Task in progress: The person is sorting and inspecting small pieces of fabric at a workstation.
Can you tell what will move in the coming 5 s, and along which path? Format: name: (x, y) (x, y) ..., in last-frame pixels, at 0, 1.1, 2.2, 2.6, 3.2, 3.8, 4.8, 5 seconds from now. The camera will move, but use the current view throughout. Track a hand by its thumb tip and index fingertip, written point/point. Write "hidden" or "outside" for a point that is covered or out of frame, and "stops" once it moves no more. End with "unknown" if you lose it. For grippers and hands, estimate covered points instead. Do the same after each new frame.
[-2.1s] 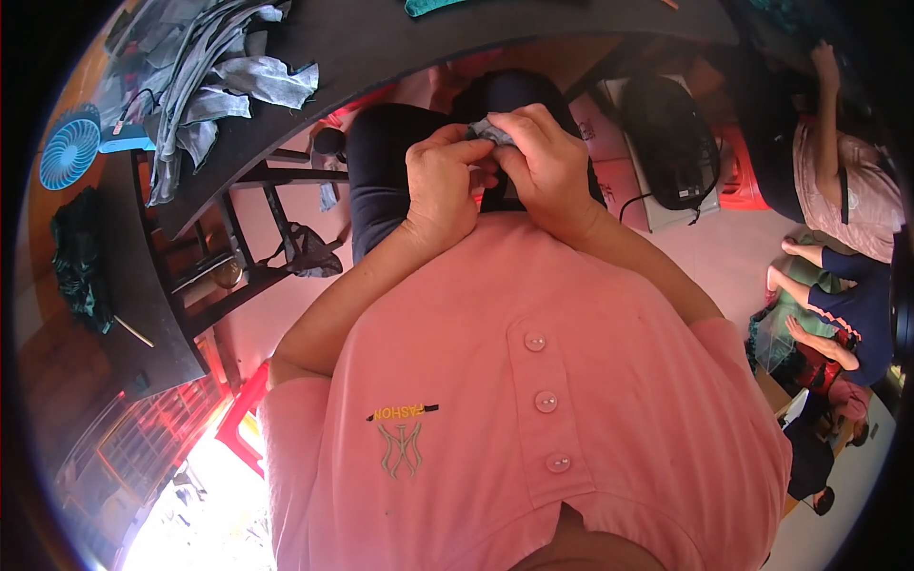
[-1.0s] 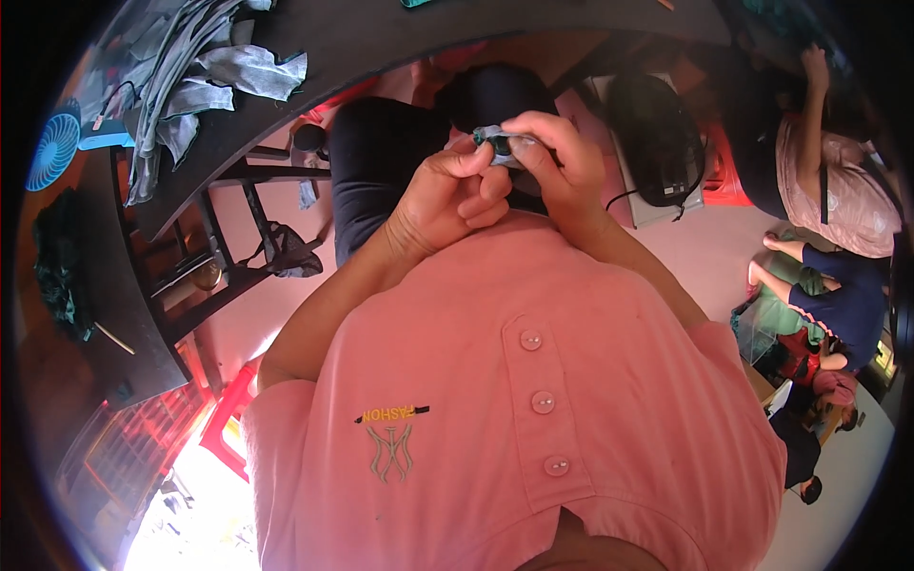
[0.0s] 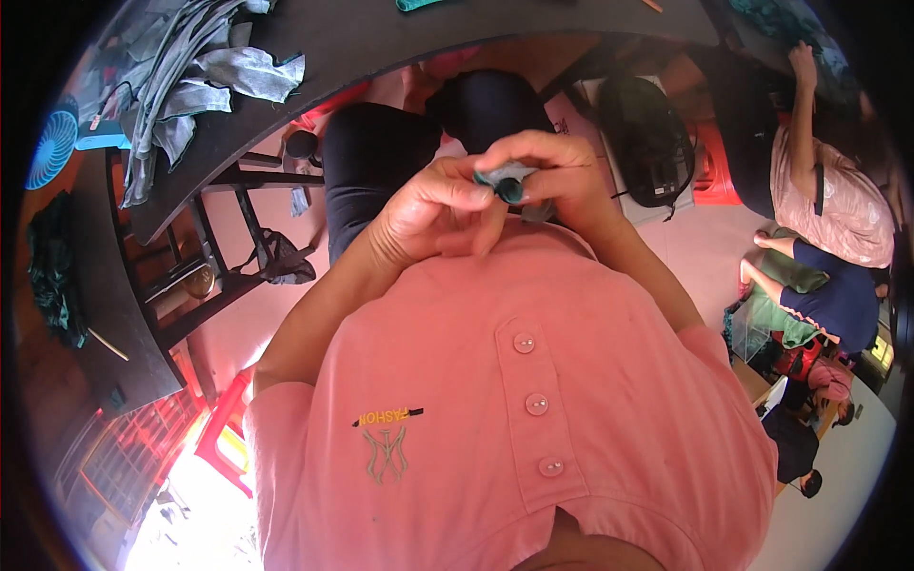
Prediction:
grey and green fabric strip: (510, 184) (486, 173) (450, 123) (450, 128) (459, 138) (471, 174) (515, 148) (497, 142)
left hand: (478, 181)/(507, 189) (478, 189)/(492, 193) (438, 141)/(464, 145) (449, 151)/(466, 153) (427, 133)/(457, 154) (449, 151)/(468, 179) (453, 185)/(457, 185) (490, 184)/(490, 173)
right hand: (514, 181)/(490, 160) (455, 152)/(448, 159) (484, 148)/(492, 144) (487, 150)/(496, 145) (509, 178)/(524, 167) (507, 183)/(518, 185) (538, 141)/(539, 154) (514, 151)/(515, 168)

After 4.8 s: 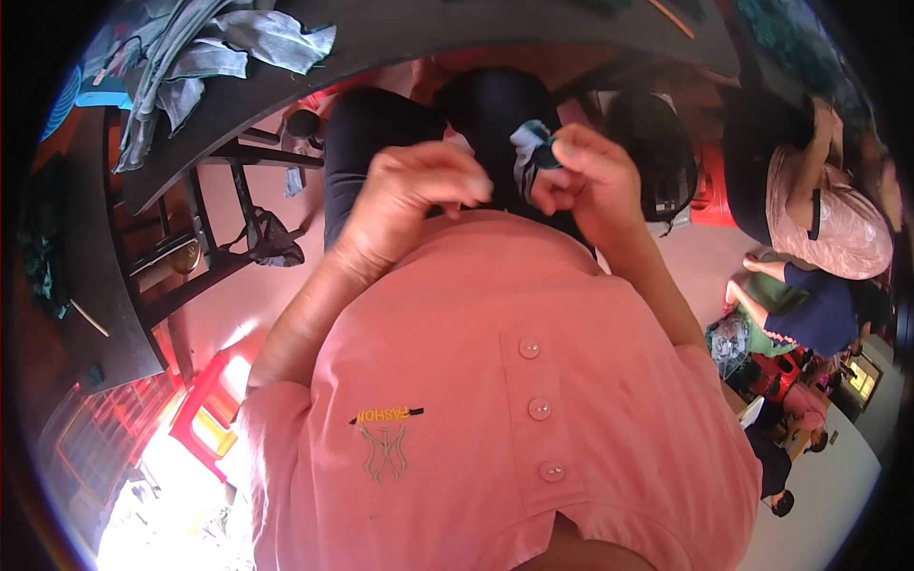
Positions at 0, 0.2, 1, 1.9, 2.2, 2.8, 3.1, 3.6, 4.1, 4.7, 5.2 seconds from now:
grey and green fabric strip: (534, 151) (516, 143) (535, 155) (517, 169) (538, 144) (471, 134) (464, 135) (483, 134) (490, 135) (498, 136) (503, 127)
left hand: (468, 181)/(472, 181) (505, 184)/(506, 173) (513, 157)/(523, 147) (490, 165)/(491, 173) (498, 158)/(498, 167) (470, 149)/(467, 131) (460, 150)/(459, 123) (488, 161)/(489, 154) (726, 345)/(736, 325) (478, 136)/(486, 143) (497, 151)/(501, 141)
right hand: (559, 147)/(557, 160) (534, 154)/(532, 171) (537, 157)/(541, 180) (543, 169)/(544, 149) (541, 149)/(552, 149) (493, 193)/(499, 173) (489, 191)/(501, 185) (502, 187)/(513, 186) (507, 146)/(507, 134) (504, 178)/(517, 164) (503, 196)/(517, 188)

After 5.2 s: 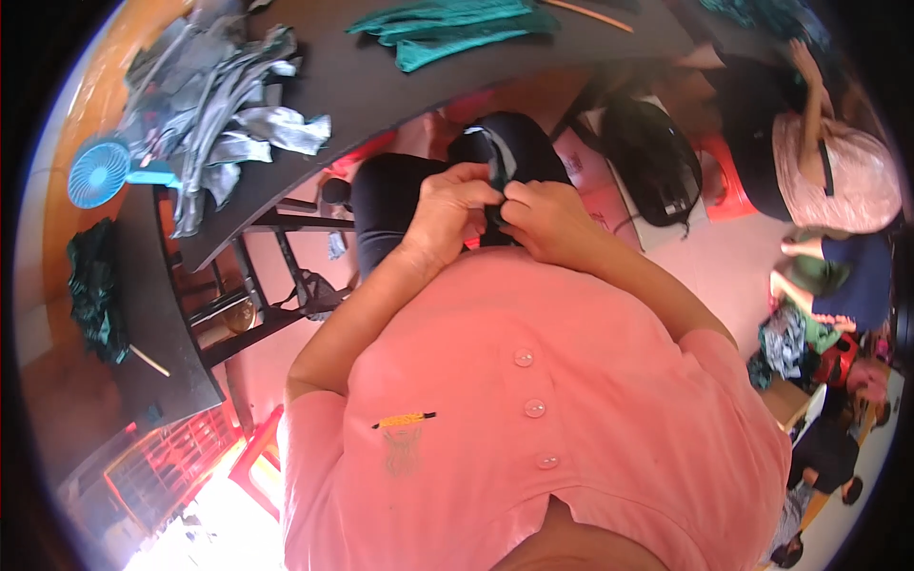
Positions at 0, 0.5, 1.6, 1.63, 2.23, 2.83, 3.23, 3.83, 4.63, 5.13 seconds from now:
grey and green fabric strip: (498, 171) (494, 185) (523, 171) (523, 171) (501, 170) (508, 153) (504, 147) (509, 165) (504, 156) (495, 165)
left hand: (496, 194)/(500, 185) (492, 203)/(499, 191) (504, 192)/(510, 185) (504, 191)/(511, 184) (502, 188)/(501, 183) (496, 177)/(498, 169) (497, 161)/(497, 158) (491, 168)/(497, 164) (490, 182)/(491, 176) (488, 183)/(495, 165)
right hand: (512, 234)/(520, 224) (510, 169)/(504, 180) (542, 156)/(545, 172) (543, 155)/(546, 171) (532, 159)/(537, 171) (515, 170)/(516, 175) (518, 160)/(519, 170) (517, 183)/(521, 195) (511, 186)/(515, 187) (506, 188)/(509, 182)

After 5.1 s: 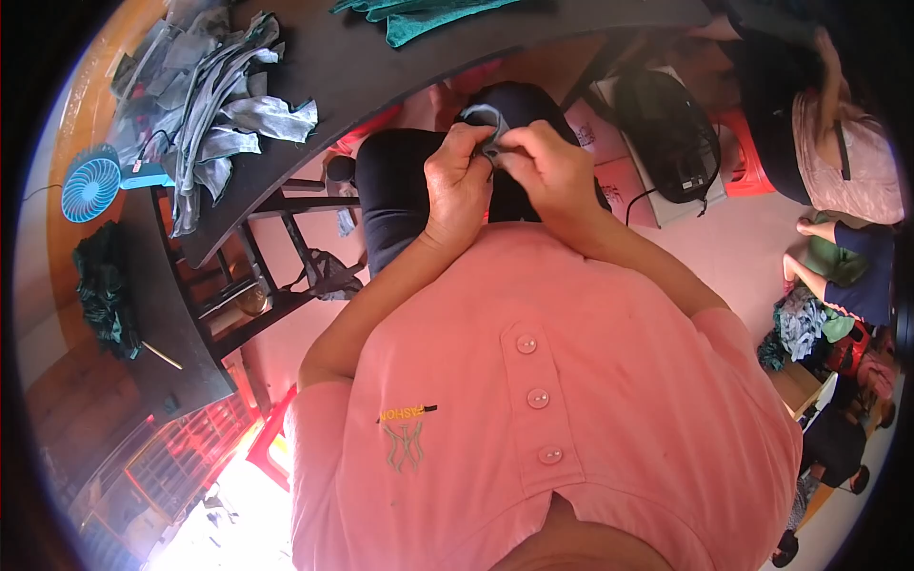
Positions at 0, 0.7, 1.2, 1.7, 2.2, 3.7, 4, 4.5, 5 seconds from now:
grey and green fabric strip: (491, 136) (499, 150) (487, 144) (497, 152) (502, 164) (497, 173) (498, 170) (503, 171) (494, 167)
left hand: (485, 154)/(492, 135) (493, 159)/(509, 144) (489, 156)/(483, 150) (482, 168)/(500, 146) (497, 166)/(517, 150) (489, 177)/(509, 164) (488, 173)/(500, 164) (493, 175)/(507, 163) (483, 174)/(493, 160)
right hand: (504, 160)/(507, 153) (509, 173)/(509, 167) (508, 163)/(503, 149) (508, 180)/(506, 175) (512, 175)/(510, 172) (520, 175)/(522, 176) (528, 156)/(514, 146) (541, 159)/(532, 157) (518, 166)/(516, 157)

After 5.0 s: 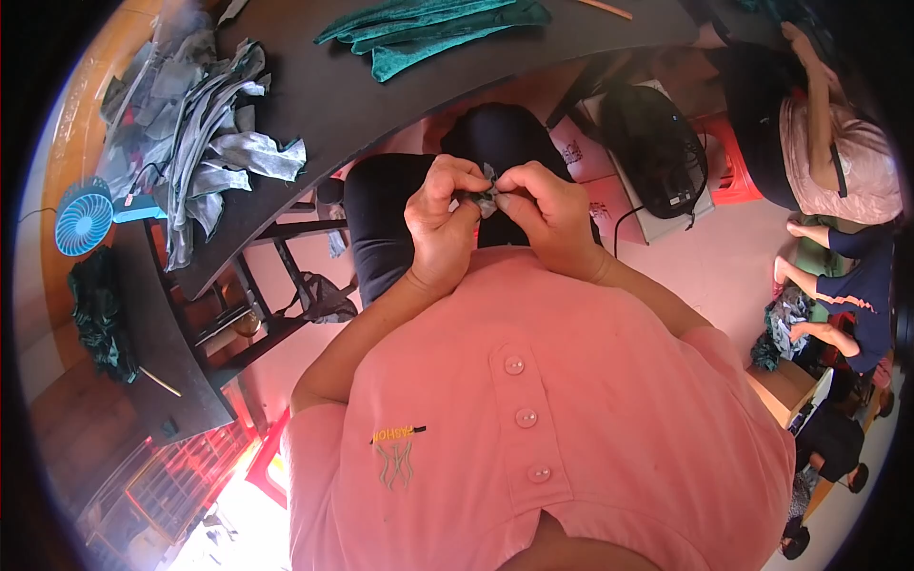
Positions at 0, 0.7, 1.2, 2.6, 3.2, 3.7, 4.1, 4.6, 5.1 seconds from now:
right hand: (508, 196)/(506, 187) (517, 200)/(522, 188) (504, 194)/(506, 190) (507, 195)/(497, 184) (511, 196)/(512, 190) (508, 218)/(512, 211) (486, 262)/(490, 255) (499, 208)/(498, 187) (500, 213)/(499, 205)

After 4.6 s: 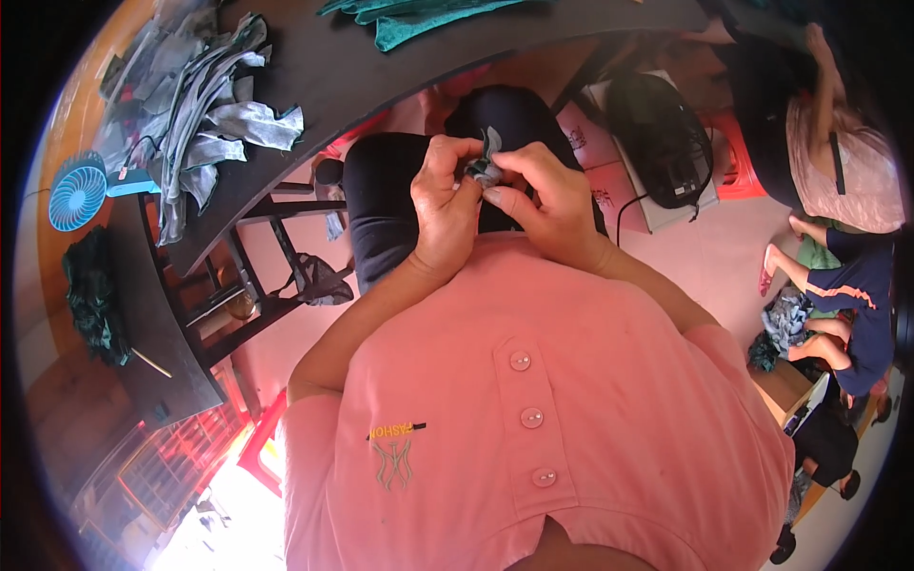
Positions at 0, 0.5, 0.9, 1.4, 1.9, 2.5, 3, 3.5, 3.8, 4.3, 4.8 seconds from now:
grey and green fabric strip: (486, 163) (489, 175) (491, 237) (529, 306) (528, 291) (513, 261) (505, 217) (478, 198) (486, 208) (488, 210) (477, 217)
left hand: (474, 180)/(483, 157) (474, 193)/(493, 169) (482, 239)/(502, 229) (525, 305)/(548, 316) (513, 285)/(538, 279) (497, 265)/(517, 253) (496, 218)/(507, 205) (471, 200)/(488, 184) (477, 211)/(490, 195) (482, 209)/(494, 194) (472, 213)/(479, 201)
right hand: (501, 186)/(500, 164) (501, 192)/(501, 182) (513, 246)/(516, 241) (558, 290)/(559, 276) (538, 305)/(553, 301) (535, 256)/(542, 256) (524, 216)/(528, 212) (499, 205)/(497, 201) (509, 203)/(508, 199) (502, 218)/(511, 213) (494, 238)/(497, 224)

